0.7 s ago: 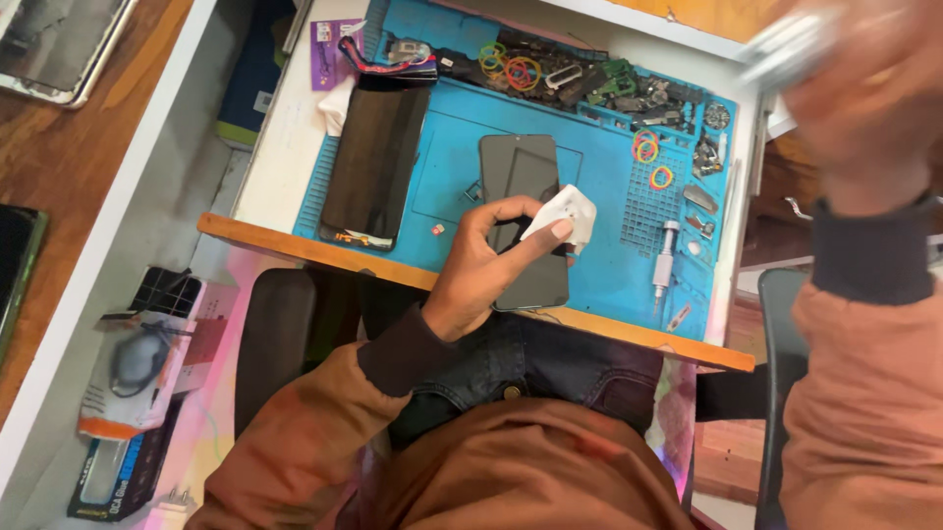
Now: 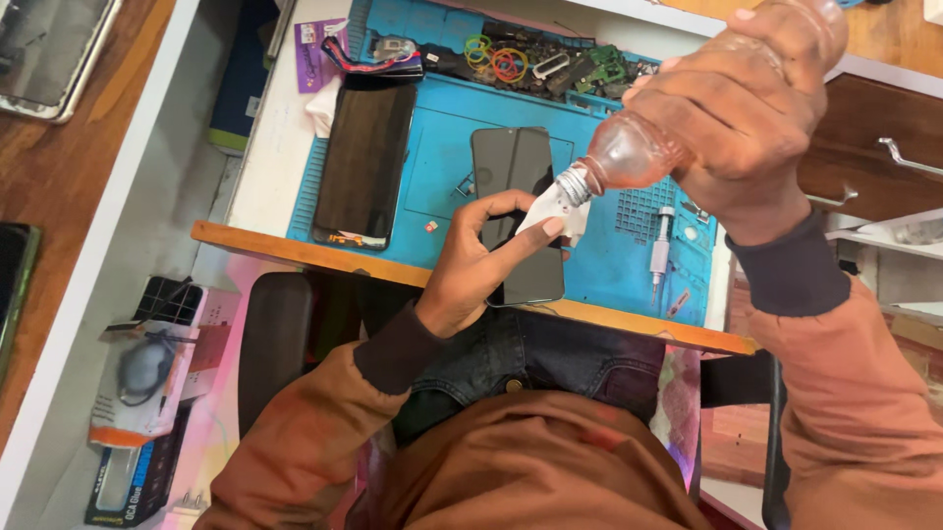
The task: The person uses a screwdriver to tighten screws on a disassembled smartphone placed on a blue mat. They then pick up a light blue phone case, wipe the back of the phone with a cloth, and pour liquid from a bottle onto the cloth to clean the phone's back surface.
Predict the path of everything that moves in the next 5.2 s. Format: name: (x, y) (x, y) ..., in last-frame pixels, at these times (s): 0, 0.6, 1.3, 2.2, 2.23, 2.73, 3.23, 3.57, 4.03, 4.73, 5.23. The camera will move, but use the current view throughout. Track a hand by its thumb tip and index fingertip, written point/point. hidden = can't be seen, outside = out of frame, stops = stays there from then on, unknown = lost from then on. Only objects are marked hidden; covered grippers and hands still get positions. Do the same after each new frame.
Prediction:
clear plastic bottle of pinkish liquid: (710, 100) (713, 109) (711, 105) (698, 112) (697, 112) (685, 122) (671, 128) (708, 92) (741, 54) outside outside
small white cleaning cloth: (558, 215) (557, 216) (557, 214) (557, 215) (556, 215) (552, 220) (552, 219) (557, 212) (558, 210) (558, 213) (637, 166)
left hand: (555, 228)/(557, 226) (556, 230)/(558, 230) (558, 232)/(560, 228) (559, 233)/(560, 229) (558, 232)/(561, 229) (557, 231)/(560, 230) (557, 232)/(560, 229) (558, 233)/(559, 229) (558, 228)/(561, 225) (557, 233)/(560, 231) (536, 212)/(506, 125)
right hand: (646, 97)/(639, 108) (649, 103)/(648, 106) (658, 106)/(656, 104) (643, 109)/(645, 112) (643, 110)/(644, 112) (636, 116)/(636, 125) (613, 121)/(626, 115) (642, 106)/(686, 64) unknown

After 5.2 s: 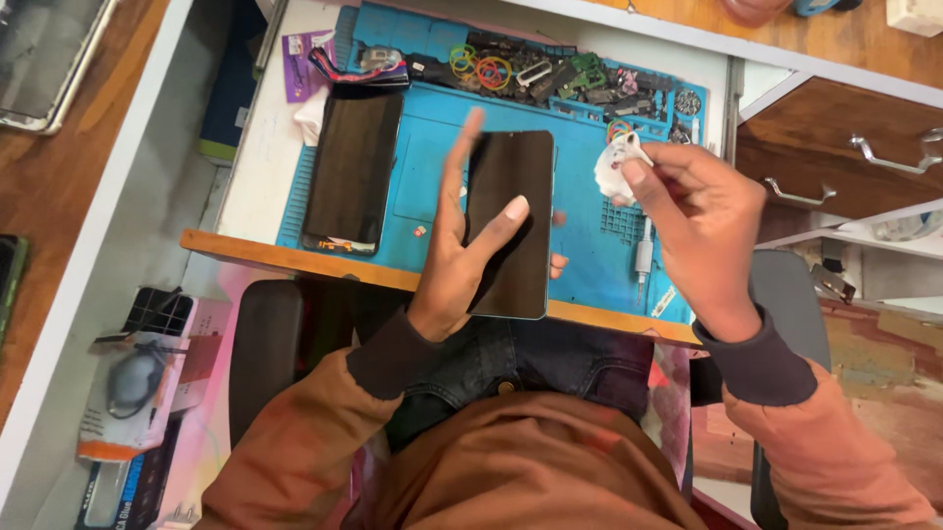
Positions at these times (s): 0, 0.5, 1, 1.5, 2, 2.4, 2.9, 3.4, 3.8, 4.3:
small white cleaning cloth: (619, 168) (551, 231) (544, 295) (549, 298) (546, 288) (540, 291) (522, 320) (544, 279) (541, 280) (552, 279)
black-screen smartphone with light blue edges: (508, 224) (504, 219) (495, 215) (506, 227) (499, 226) (497, 226) (459, 205) (462, 203) (501, 233) (512, 248)
left hand: (521, 214)/(490, 130) (507, 196)/(490, 140) (502, 195)/(468, 137) (510, 207)/(483, 148) (502, 201)/(477, 151) (503, 206)/(480, 148) (454, 182)/(428, 132) (461, 187)/(411, 131) (506, 218)/(476, 157) (527, 231)/(505, 166)
right hand: (627, 175)/(623, 160) (562, 244)/(560, 223) (553, 281)/(553, 274) (557, 282)/(556, 272) (554, 273)/(553, 264) (557, 276)/(557, 265) (525, 314)/(531, 309) (557, 274)/(554, 259) (554, 272)/(556, 259) (563, 262)/(572, 258)

